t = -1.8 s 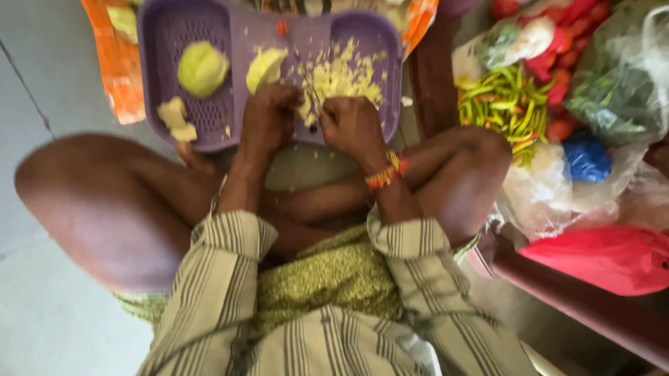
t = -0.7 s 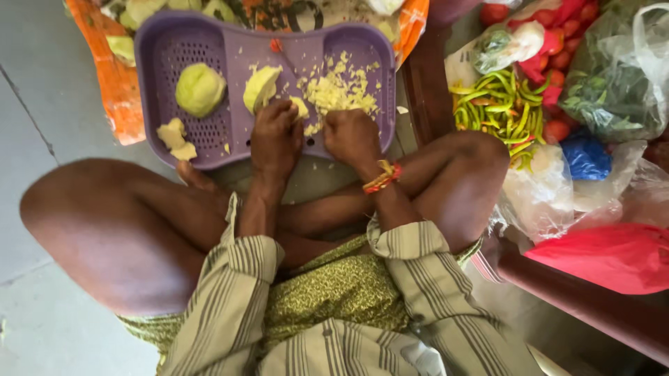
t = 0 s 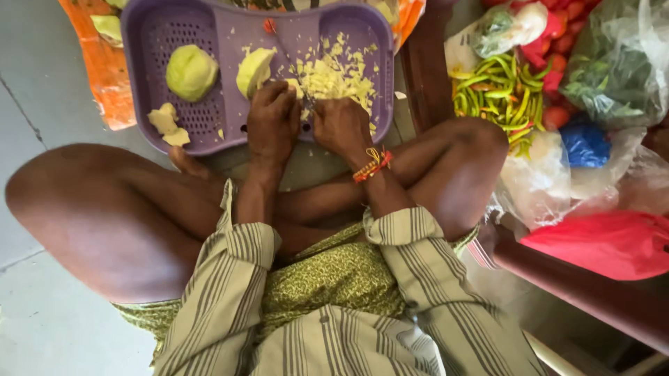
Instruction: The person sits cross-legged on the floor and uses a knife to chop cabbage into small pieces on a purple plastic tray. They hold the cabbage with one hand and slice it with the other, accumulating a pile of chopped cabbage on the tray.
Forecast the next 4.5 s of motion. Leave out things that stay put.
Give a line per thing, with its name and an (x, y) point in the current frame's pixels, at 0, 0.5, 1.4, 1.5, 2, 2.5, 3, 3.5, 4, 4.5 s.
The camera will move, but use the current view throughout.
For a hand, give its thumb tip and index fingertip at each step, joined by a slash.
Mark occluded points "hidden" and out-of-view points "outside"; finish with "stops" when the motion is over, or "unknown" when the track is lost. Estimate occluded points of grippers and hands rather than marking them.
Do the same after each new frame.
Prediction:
left hand: (295, 103)/(292, 91) (293, 98)/(290, 87) (278, 103)/(294, 89) (278, 106)/(292, 90) (281, 107)/(290, 92) (282, 105)/(290, 96) (289, 98)/(290, 94) stops
right hand: (315, 114)/(321, 119) (316, 109)/(319, 112) (324, 108)/(329, 111) (322, 106)/(329, 110) (311, 113)/(314, 114) (323, 104)/(335, 110) (309, 111)/(309, 111) (312, 110)/(318, 113) stops

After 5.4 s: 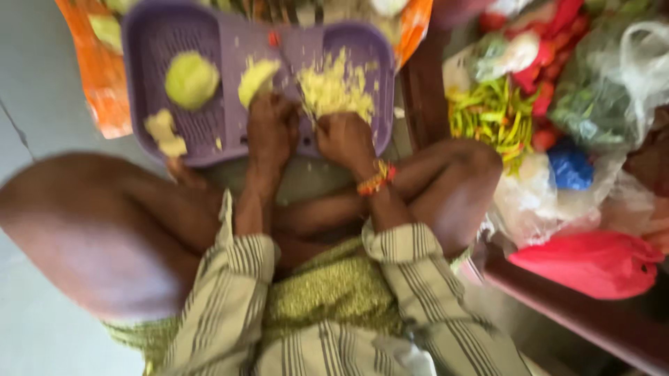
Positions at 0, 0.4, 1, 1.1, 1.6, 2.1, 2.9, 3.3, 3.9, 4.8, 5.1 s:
knife with red tip: (298, 87) (299, 85) (300, 82) (310, 85) (306, 87) (312, 77) (303, 81) (303, 81) (301, 81) (316, 73) (311, 81)
left hand: (294, 111)/(296, 106) (295, 116)/(302, 111) (297, 110)/(296, 102) (304, 117)/(297, 106) (307, 110)/(301, 88) (308, 110)/(310, 103) (300, 109)/(296, 110) (292, 108)/(295, 100) (298, 110)/(294, 90) (309, 114)/(307, 81) (310, 116)/(282, 74)
right hand: (316, 126)/(320, 128) (318, 126)/(322, 128) (323, 124)/(322, 125) (335, 120)/(343, 126) (329, 120)/(336, 125) (341, 112)/(350, 117) (329, 120)/(334, 125) (322, 127)/(326, 130) (312, 129)/(316, 132) (343, 102)/(350, 107) (335, 117)/(343, 121)

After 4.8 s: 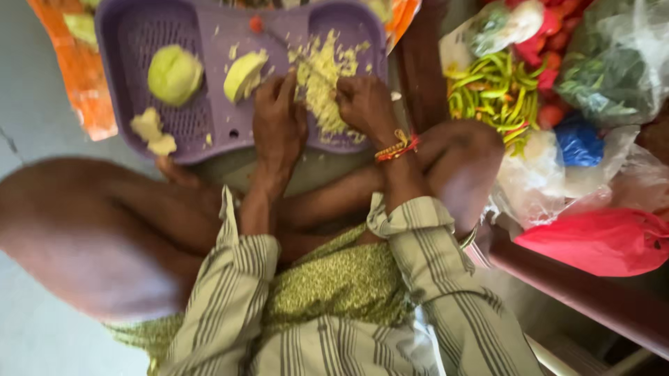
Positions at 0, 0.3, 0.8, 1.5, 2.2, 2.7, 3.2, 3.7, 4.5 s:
knife with red tip: (302, 60) (297, 69) (291, 69) (293, 70) (302, 51) (309, 37) (317, 36) (312, 37) (297, 53)
cabbage wedge: (244, 75) (244, 75) (244, 75) (244, 75) (244, 75) (244, 75) (244, 75) (244, 75) (270, 78)
pile of chopped cabbage: (326, 80) (326, 80) (326, 80) (326, 80) (326, 80) (326, 80) (339, 80) (331, 57) (341, 64)
left hand: (298, 104)/(292, 70) (299, 106)/(266, 64) (286, 101)/(269, 65) (265, 85)/(266, 58) (317, 57)/(326, 67) (316, 78)/(325, 39) (352, 96)/(317, 47) (362, 91)/(364, 70) (267, 92)/(257, 70)
right hand: (333, 89)/(340, 93) (325, 105)/(333, 108) (319, 110)/(323, 114) (315, 104)/(320, 109) (341, 69)/(351, 74) (343, 62)/(356, 71) (347, 48)/(363, 61) (347, 51)/(359, 59) (326, 87)/(332, 90)

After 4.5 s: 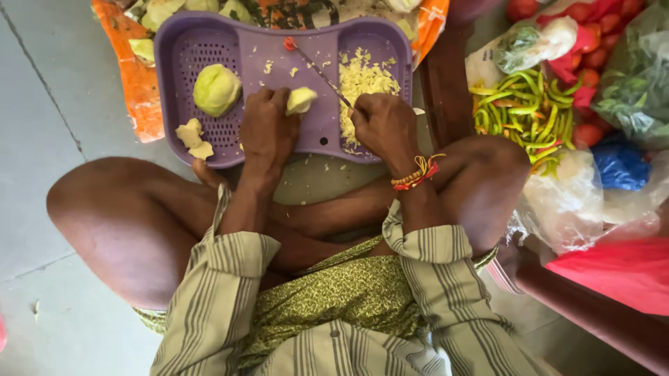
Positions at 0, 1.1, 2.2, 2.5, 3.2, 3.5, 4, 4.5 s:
cabbage wedge: (298, 100) (281, 100) (275, 101) (275, 107) (288, 83) (294, 98) (298, 99) (297, 114)
left hand: (295, 113)/(287, 93) (283, 103)/(273, 90) (270, 97)/(263, 90) (266, 93)/(264, 85) (265, 88)/(263, 86) (271, 101)/(272, 96) (271, 107)/(268, 101) (273, 122)/(275, 122)

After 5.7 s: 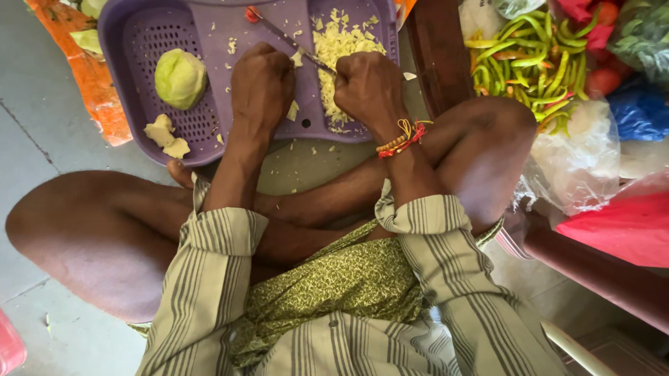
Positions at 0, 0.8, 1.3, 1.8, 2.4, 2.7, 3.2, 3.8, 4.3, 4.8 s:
knife with red tip: (297, 47) (310, 42) (305, 47) (298, 52) (296, 50) (303, 53) (300, 51) (298, 53) (301, 50) (301, 47)
cabbage wedge: (291, 65) (307, 68) hidden hidden hidden hidden hidden hidden hidden (292, 109)
left hand: (287, 67)/(288, 66) (304, 73)/(304, 68) (300, 70)/(303, 67) (298, 68)/(303, 61) (292, 67)/(300, 60) (292, 61)/(283, 45) (297, 68)/(279, 44) (289, 66)/(274, 37) (288, 62)/(272, 36) (279, 63)/(271, 33)
right hand: (344, 73)/(344, 77) (349, 66)/(358, 71) (346, 74)/(349, 78) (336, 87)/(336, 84) (330, 89)/(335, 86) (340, 87)/(343, 88) (334, 89)/(342, 89) (334, 89)/(338, 91) (337, 86)/(345, 87) (336, 74)/(348, 81)

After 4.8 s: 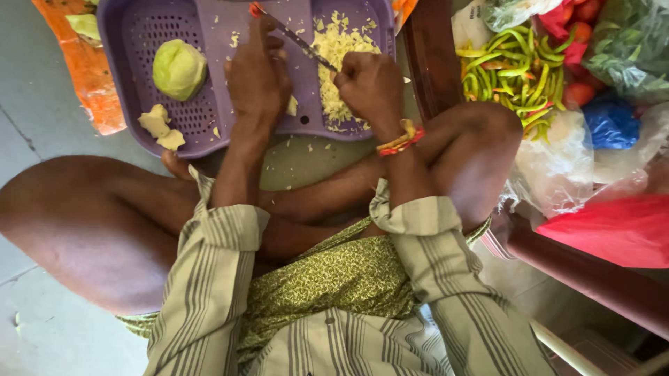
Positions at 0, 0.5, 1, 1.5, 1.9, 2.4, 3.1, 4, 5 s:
knife with red tip: (301, 44) (299, 43) (289, 51) (285, 68) (292, 86) (291, 84) (290, 81) (309, 48) (310, 60)
cabbage wedge: (290, 104) (280, 109) (286, 73) (283, 71) (287, 73) (283, 69) (275, 71) (288, 72) (297, 85)
left hand: (279, 58)/(273, 28) (274, 119)/(268, 95) (286, 78)/(275, 81) (283, 77)/(277, 85) (283, 73)/(273, 82) (289, 71)/(276, 83) (277, 83)/(267, 85) (301, 77)/(273, 85) (281, 90)/(291, 73)
right hand: (334, 73)/(345, 80) (326, 74)/(337, 77) (312, 88)/(323, 93) (298, 97)/(311, 107) (295, 103)/(304, 108) (296, 104)/(303, 103) (294, 104)/(300, 106) (332, 69)/(349, 78) (335, 84)/(338, 86)

